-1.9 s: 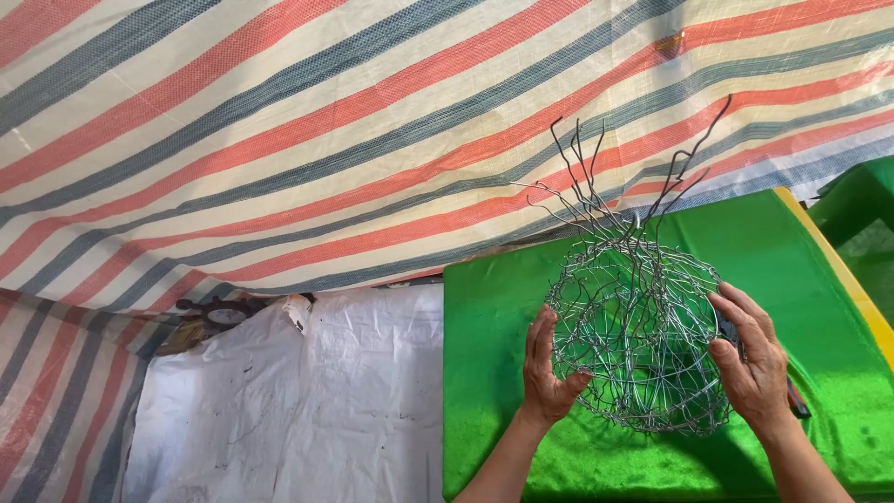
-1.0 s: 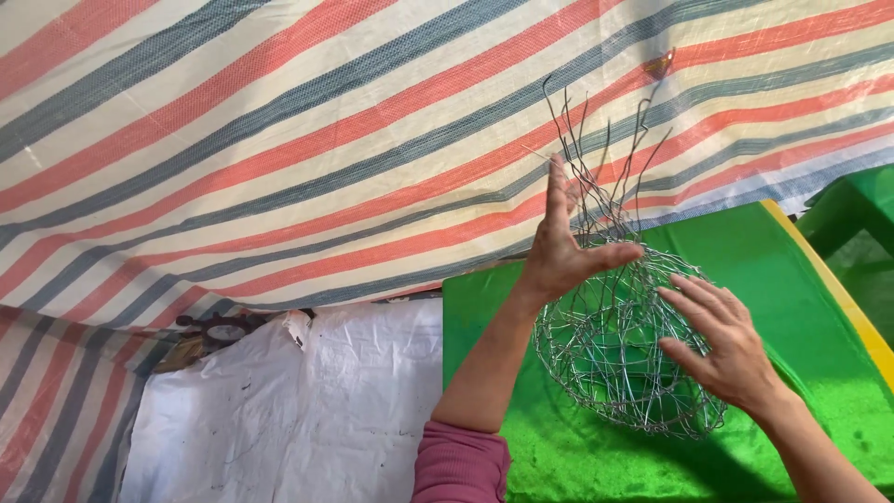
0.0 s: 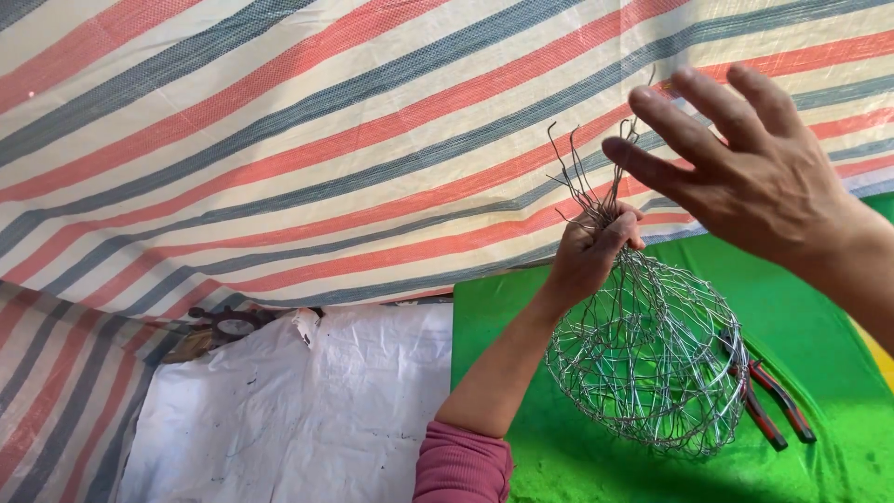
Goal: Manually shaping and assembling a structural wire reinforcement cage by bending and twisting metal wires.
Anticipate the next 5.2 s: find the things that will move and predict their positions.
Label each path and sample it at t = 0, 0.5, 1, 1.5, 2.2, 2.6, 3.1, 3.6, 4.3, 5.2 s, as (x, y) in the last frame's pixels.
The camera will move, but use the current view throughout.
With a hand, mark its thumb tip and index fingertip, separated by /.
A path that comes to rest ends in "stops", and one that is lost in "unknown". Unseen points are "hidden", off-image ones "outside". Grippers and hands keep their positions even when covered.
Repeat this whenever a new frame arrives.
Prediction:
woven metal wire cage: (643, 340) (638, 338) (639, 337) (641, 339) (643, 339) (644, 338) (644, 338) (641, 330) (637, 329) (647, 317)
left hand: (629, 218)/(642, 227) (616, 214)/(630, 229) (619, 218)/(628, 234) (625, 219)/(631, 239) (627, 221)/(634, 237) (628, 221)/(634, 236) (632, 220)/(633, 238) (628, 223)/(626, 204) (556, 267)/(548, 206) (634, 301)/(609, 234)
right hand: (644, 152)/(603, 140) (632, 136)/(640, 105) (645, 139)/(658, 126) (645, 138)/(649, 91) (656, 100)/(631, 117) (673, 111)/(642, 104) (661, 100)/(639, 107) (699, 130)/(715, 59) (651, 315)/(647, 254) (645, 324)/(648, 233)

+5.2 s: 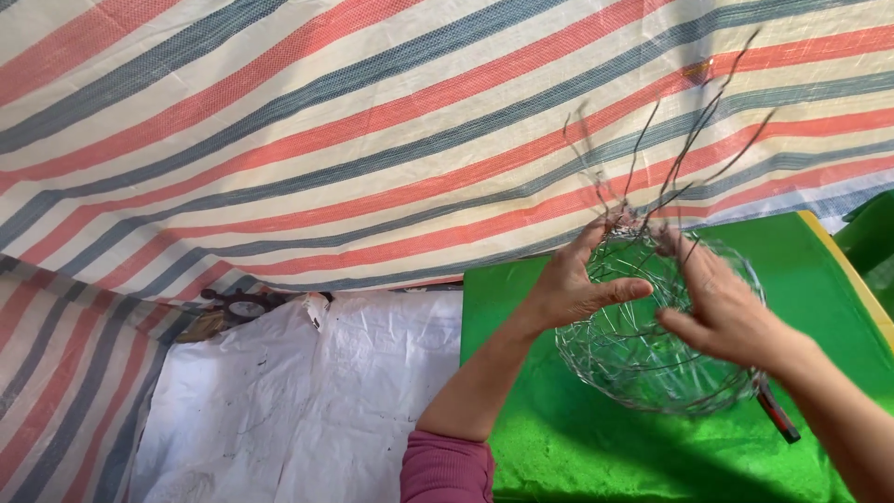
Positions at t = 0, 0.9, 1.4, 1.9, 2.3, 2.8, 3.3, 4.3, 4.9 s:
woven metal wire cage: (657, 307) (640, 313) (609, 308) (603, 309) stops
left hand: (645, 289)/(621, 221) (646, 225)/(602, 203) (653, 273)/(596, 204) (591, 355)/(587, 342) (589, 340)/(586, 333) (593, 342)/(588, 334) (615, 310)/(600, 252) (618, 298)/(603, 278) (618, 301)/(601, 280)
right hand: (655, 314)/(662, 221) (707, 253)/(695, 195) (637, 334)/(666, 273) (648, 326)/(670, 274) (649, 323)/(673, 270) (641, 319)/(650, 305) (638, 310)/(642, 287) (635, 295)/(639, 284) (647, 276)/(652, 281)

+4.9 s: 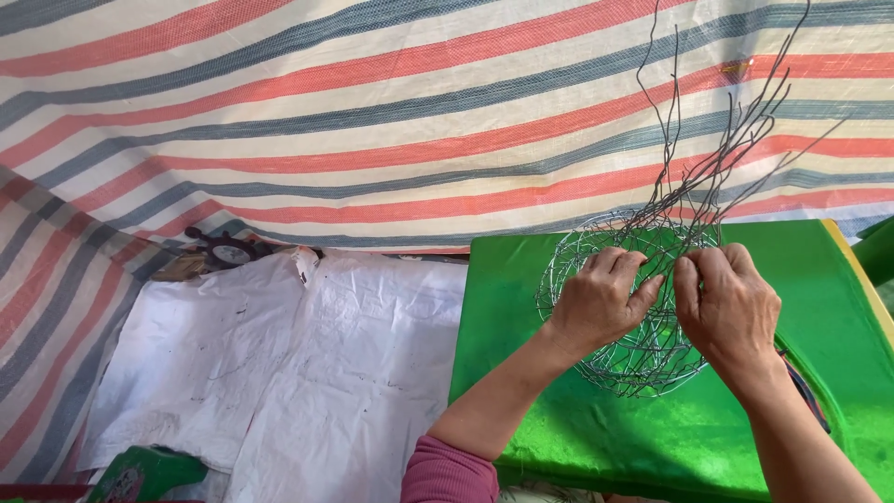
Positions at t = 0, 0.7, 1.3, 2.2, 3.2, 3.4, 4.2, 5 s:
left hand: (657, 282)/(641, 259) (660, 284)/(639, 270) (643, 278)/(618, 286) (664, 287)/(662, 280) (664, 281)/(678, 258) (664, 280)/(678, 255) (662, 282)/(662, 281) (664, 297)/(666, 273)
right hand: (688, 261)/(690, 268) (694, 243)/(707, 285) (722, 231)/(707, 273) (691, 274)/(695, 284) (680, 285)/(679, 283) (680, 286)/(679, 278) (676, 287)/(675, 285) (697, 278)/(699, 254)

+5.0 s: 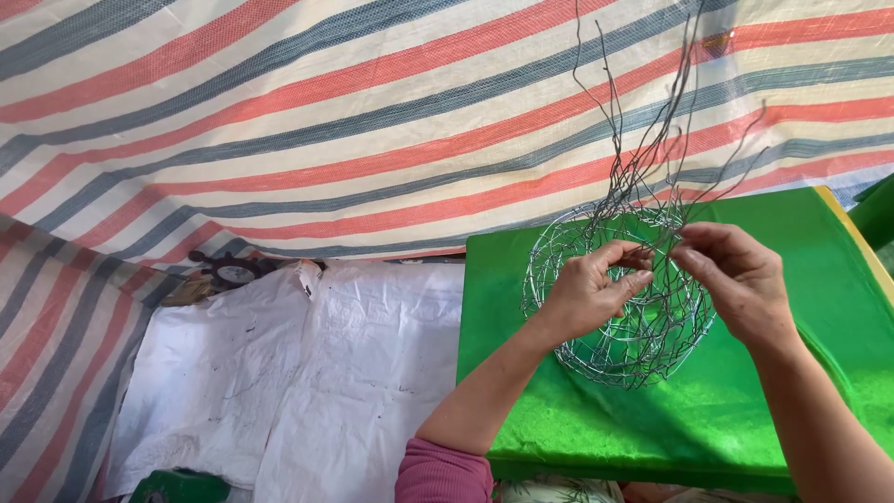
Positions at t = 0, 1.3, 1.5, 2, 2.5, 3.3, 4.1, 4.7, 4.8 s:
woven metal wire cage: (619, 282) (594, 267) (588, 269) (591, 270) (610, 277) (655, 275) (655, 279) (634, 273) (634, 273)
left hand: (649, 280)/(651, 256) (504, 240)/(528, 217) (492, 243)/(516, 221) (498, 240)/(512, 218) (517, 248)/(523, 232) (537, 266)/(549, 258) (559, 277)/(566, 272) (541, 276)/(555, 273) (540, 277)/(556, 273)
right hand: (683, 258)/(682, 233) (600, 290)/(653, 227) (575, 280)/(620, 215) (577, 278)/(624, 213) (709, 292)/(734, 250) (757, 286)/(761, 265) (666, 269)/(710, 199) (608, 249)/(649, 186) (606, 249)/(646, 189)

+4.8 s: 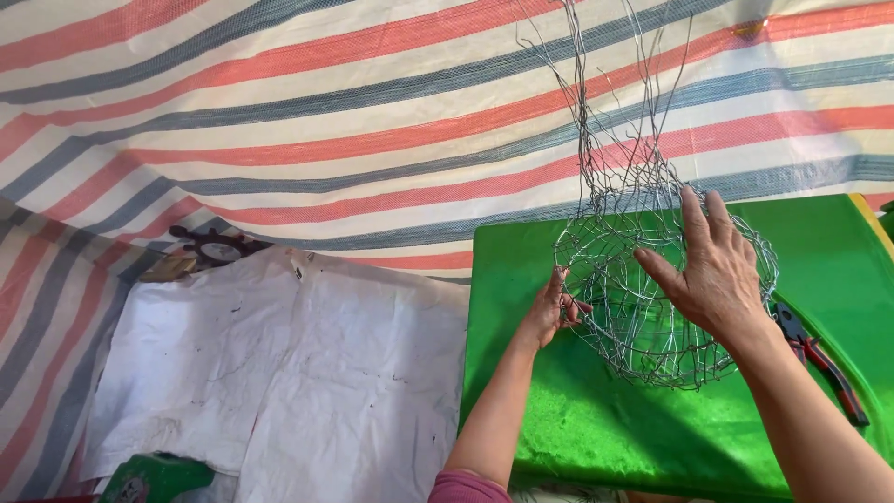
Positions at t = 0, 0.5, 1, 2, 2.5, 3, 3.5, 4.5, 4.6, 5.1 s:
woven metal wire cage: (659, 277) (655, 271) (661, 268) (684, 265) (698, 273) (695, 271) (682, 281) (678, 276) (681, 276) (684, 286)
left hand: (554, 274)/(567, 269) (556, 273)/(559, 266) (555, 273)/(561, 267) (583, 282)/(571, 270) (572, 279)/(556, 258) (581, 248)/(587, 234) (612, 355)/(584, 309) (564, 264)/(579, 246) (573, 269)/(570, 245) (593, 334)/(562, 291)
right hand: (639, 253)/(685, 188) (696, 261)/(763, 189) (654, 236)/(681, 180) (758, 342)/(794, 305) (772, 352)/(809, 316) (761, 370)/(802, 333) (803, 324)/(802, 285) (790, 338)/(800, 313) (783, 335)/(799, 313) (815, 302)/(780, 269)

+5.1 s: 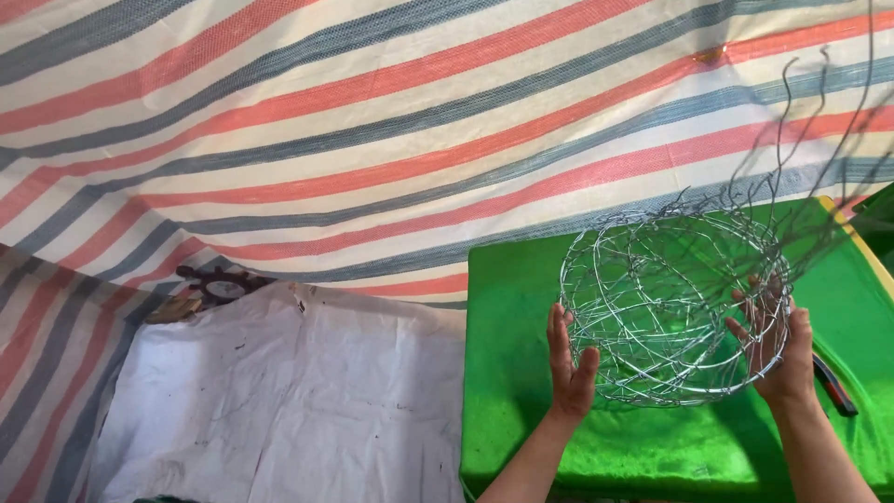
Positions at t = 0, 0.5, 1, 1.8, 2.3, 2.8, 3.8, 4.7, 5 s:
woven metal wire cage: (675, 296) (673, 305) (668, 289) (684, 283) (681, 288) (680, 290) (695, 272) (697, 277) (696, 281)
left hand: (590, 348)/(558, 308) (589, 357)/(561, 318) (568, 322)/(556, 289) (583, 295)/(581, 275) (609, 296)/(579, 263) (649, 314)/(621, 274) (652, 302)/(616, 262) (569, 249)/(560, 236) (570, 243)/(569, 236)
right hand: (802, 305)/(766, 275) (817, 308)/(759, 279) (798, 299)/(777, 279) (795, 317)/(798, 291) (775, 338)/(803, 297) (793, 343)/(787, 326) (747, 315)/(752, 294) (812, 308)/(844, 275) (792, 351)/(819, 308)

